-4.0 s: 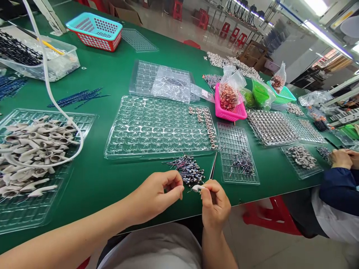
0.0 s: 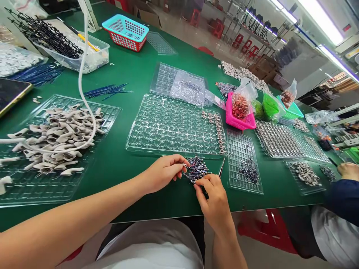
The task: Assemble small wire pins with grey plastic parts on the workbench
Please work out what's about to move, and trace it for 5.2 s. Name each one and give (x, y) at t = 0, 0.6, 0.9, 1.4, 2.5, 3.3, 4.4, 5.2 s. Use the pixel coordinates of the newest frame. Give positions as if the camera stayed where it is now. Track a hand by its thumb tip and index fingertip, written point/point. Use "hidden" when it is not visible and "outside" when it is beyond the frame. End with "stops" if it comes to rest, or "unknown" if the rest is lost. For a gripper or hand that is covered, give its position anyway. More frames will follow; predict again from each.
grey plastic shell: (184, 165) (180, 164) (181, 167) (180, 167) (184, 181) (184, 179) (185, 172) (189, 177)
small wire pin: hidden hidden (186, 197) (184, 197) (195, 186) (195, 188) (205, 187) (200, 185)
left hand: (185, 167)/(188, 168) (182, 167)/(187, 170) (191, 170)/(189, 173) (191, 170)/(188, 175) (194, 186)/(192, 190) (197, 184)/(188, 190) (193, 174)/(191, 181) (190, 181)/(199, 171)
right hand: (200, 185)/(196, 186) (200, 187)/(197, 189) (200, 190)/(197, 193) (193, 196)/(188, 198) (201, 189)/(199, 186) (200, 191)/(198, 191) (210, 189)/(209, 189) (206, 189)/(205, 187)

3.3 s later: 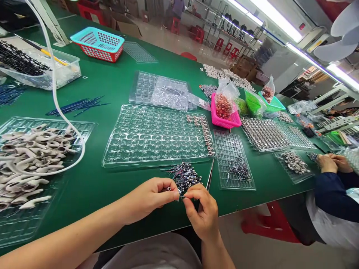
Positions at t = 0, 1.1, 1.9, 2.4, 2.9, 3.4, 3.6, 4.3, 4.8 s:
grey plastic shell: (168, 189) (170, 181) (176, 186) (179, 188) hidden hidden hidden (182, 194) (184, 197)
small wire pin: (182, 197) (193, 194) (188, 192) (187, 191) hidden hidden hidden hidden hidden
left hand: (183, 193)/(175, 200) (177, 182)/(177, 190) (176, 190)/(187, 178) (177, 193)/(189, 180) (175, 198)/(192, 178) (169, 204)/(191, 183) (167, 206)/(191, 183) (180, 194)/(185, 192) (180, 197)/(187, 196)
right hand: (188, 199)/(185, 199) (199, 195)/(197, 195) (194, 195)/(193, 194) (192, 196)/(189, 195) (190, 198)/(186, 196) (186, 200)/(182, 199) (184, 200)/(181, 197) (188, 202)/(186, 194) (188, 202)/(188, 197)

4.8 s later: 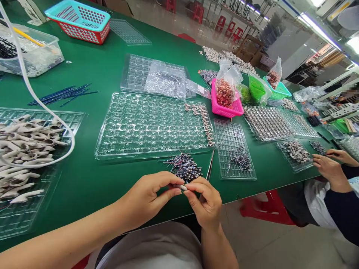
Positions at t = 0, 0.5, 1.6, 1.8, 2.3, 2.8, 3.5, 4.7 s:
grey plastic shell: (183, 188) (182, 188) (185, 188) (157, 175) hidden hidden hidden hidden
left hand: (179, 189)/(186, 187) (176, 189)/(185, 189) (175, 189)/(177, 191) (144, 175)/(148, 177) (85, 145)/(90, 136) (198, 113)/(197, 108) (205, 108)/(202, 105) (176, 164)/(176, 165)
right hand: (187, 193)/(186, 188) (186, 193)/(184, 188) (192, 189)/(190, 193) (188, 190)/(188, 186) (189, 190)/(184, 189) (191, 192)/(186, 192) (188, 192)/(184, 192) (181, 183)/(178, 184)

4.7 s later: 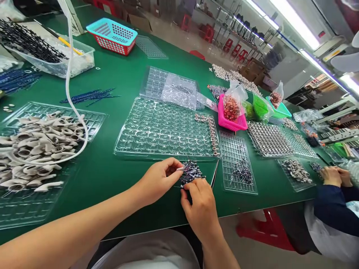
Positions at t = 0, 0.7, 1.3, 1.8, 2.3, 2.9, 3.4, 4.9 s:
grey plastic shell: (181, 169) (181, 177) (181, 185) (179, 188) (177, 188) (179, 188) (179, 187) (186, 186)
small wire pin: (178, 187) (194, 187) (195, 189) (193, 192) (190, 194) (194, 195) (195, 194) (195, 190)
left hand: (186, 171)/(184, 172) (181, 175)/(186, 180) (196, 189)/(193, 193) (193, 193)/(185, 200) (190, 195)/(182, 201) (194, 193)/(187, 200) (195, 194)/(187, 199) (190, 189)/(189, 188)
right hand: (187, 190)/(184, 191) (197, 191)/(195, 183) (198, 190)/(198, 188) (197, 198)/(196, 193) (196, 199)/(193, 200) (199, 199)/(198, 196) (200, 198)/(200, 196) (200, 197)/(201, 194)

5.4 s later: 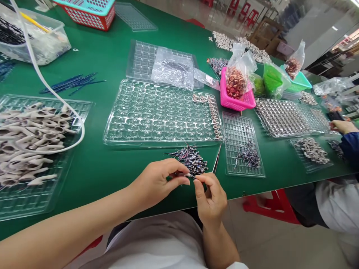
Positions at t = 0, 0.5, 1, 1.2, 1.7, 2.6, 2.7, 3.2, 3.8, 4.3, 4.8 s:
grey plastic shell: (186, 175) (186, 177) (187, 179) (189, 179) (189, 181) (194, 177) (193, 177) (129, 142) hidden hidden hidden
left hand: (188, 177)/(188, 175) (189, 179)/(188, 177) (191, 181)/(190, 179) (192, 184)/(190, 179) (187, 185)/(190, 182) (188, 181)/(190, 177) (187, 179)/(189, 177) (117, 144)/(126, 142) (172, 108)/(173, 107) (198, 100)/(194, 96) (200, 119)/(197, 120)
right hand: (198, 183)/(195, 181) (195, 183)/(192, 181) (193, 184)/(191, 178) (193, 184)/(192, 178) (192, 186)/(191, 181) (199, 181)/(197, 183) (199, 181)/(197, 183) (199, 185)/(196, 180) (199, 188)/(193, 185) (200, 187)/(194, 187) (207, 189)/(202, 189)

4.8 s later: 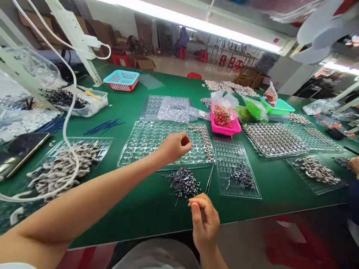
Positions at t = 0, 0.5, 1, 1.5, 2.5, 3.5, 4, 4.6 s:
grey plastic shell: hidden (171, 181) (166, 179) (164, 180) (163, 191) (165, 193) (164, 194) (166, 188)
small wire pin: hidden hidden hidden (180, 190) (174, 195) (175, 200) (178, 203) (183, 197)
left hand: (189, 145)/(188, 146) (172, 180)/(175, 180) (166, 181)/(171, 181) (164, 183)/(170, 185) (174, 195)/(169, 203) (176, 198)/(169, 204) (175, 200)/(169, 204) (171, 189)/(175, 195)
right hand: (196, 208)/(190, 208) (182, 199)/(178, 198) (187, 195)/(179, 188) (187, 192)/(183, 191) (180, 202)/(174, 200) (182, 207)/(178, 202) (186, 207)/(184, 205) (192, 203)/(192, 201)

